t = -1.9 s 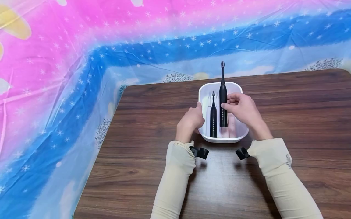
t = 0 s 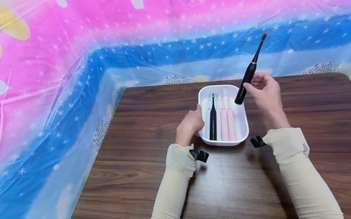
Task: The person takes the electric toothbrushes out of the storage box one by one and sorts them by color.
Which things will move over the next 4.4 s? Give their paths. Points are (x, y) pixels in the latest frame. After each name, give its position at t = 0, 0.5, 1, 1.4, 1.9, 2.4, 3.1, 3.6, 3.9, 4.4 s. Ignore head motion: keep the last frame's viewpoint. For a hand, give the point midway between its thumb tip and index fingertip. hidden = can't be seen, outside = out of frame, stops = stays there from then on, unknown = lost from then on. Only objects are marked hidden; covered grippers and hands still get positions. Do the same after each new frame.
black electric toothbrush: (250, 72) (259, 67) (265, 68) (268, 70) (267, 73) (265, 77) (263, 79) stops
right hand: (240, 82) (248, 78) (254, 78) (257, 79) (256, 81) (255, 84) (254, 84) stops

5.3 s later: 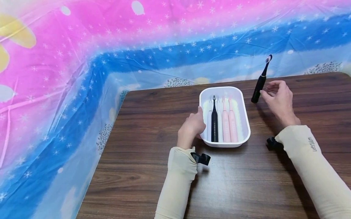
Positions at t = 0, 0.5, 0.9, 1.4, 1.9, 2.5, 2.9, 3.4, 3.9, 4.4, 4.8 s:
right hand: (259, 88) (260, 88) (259, 88) (251, 89) (240, 92) (227, 102) (222, 106) (217, 111) (213, 116) stops

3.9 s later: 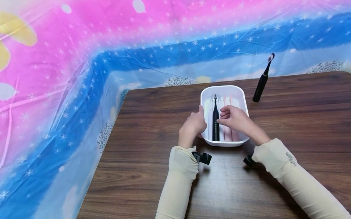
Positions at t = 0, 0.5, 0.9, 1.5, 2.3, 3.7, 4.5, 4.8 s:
black electric toothbrush: (216, 119) (216, 119) (214, 118) (210, 118) (210, 118) (208, 114) (212, 108) (213, 105)
right hand: (214, 115) (212, 115) (212, 115) (207, 117) (205, 118) (204, 116) (208, 111) (208, 109)

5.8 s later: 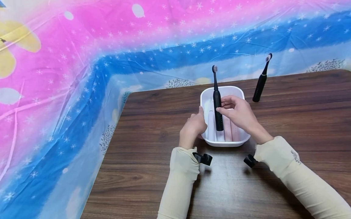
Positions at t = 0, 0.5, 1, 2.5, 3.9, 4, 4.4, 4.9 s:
black electric toothbrush: (217, 100) (222, 97) (230, 91) (266, 80) (279, 80) stops
right hand: (213, 105) (217, 102) (224, 97) (255, 88) (269, 85) stops

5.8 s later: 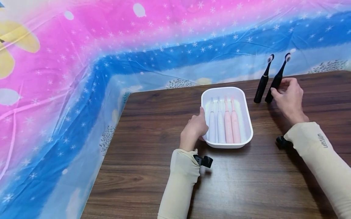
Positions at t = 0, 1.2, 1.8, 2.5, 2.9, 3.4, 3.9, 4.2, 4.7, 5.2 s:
right hand: (269, 85) (273, 89) (275, 89) (264, 93) (252, 94) (236, 97) (223, 106) (218, 109) (213, 115) (208, 120)

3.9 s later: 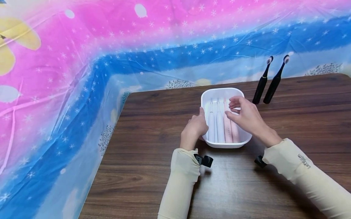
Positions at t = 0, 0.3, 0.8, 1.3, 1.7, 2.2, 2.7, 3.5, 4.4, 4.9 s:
right hand: (223, 106) (218, 109) (213, 116) (208, 120) (207, 121) (207, 118) (205, 118) (206, 114) (204, 117) (203, 117)

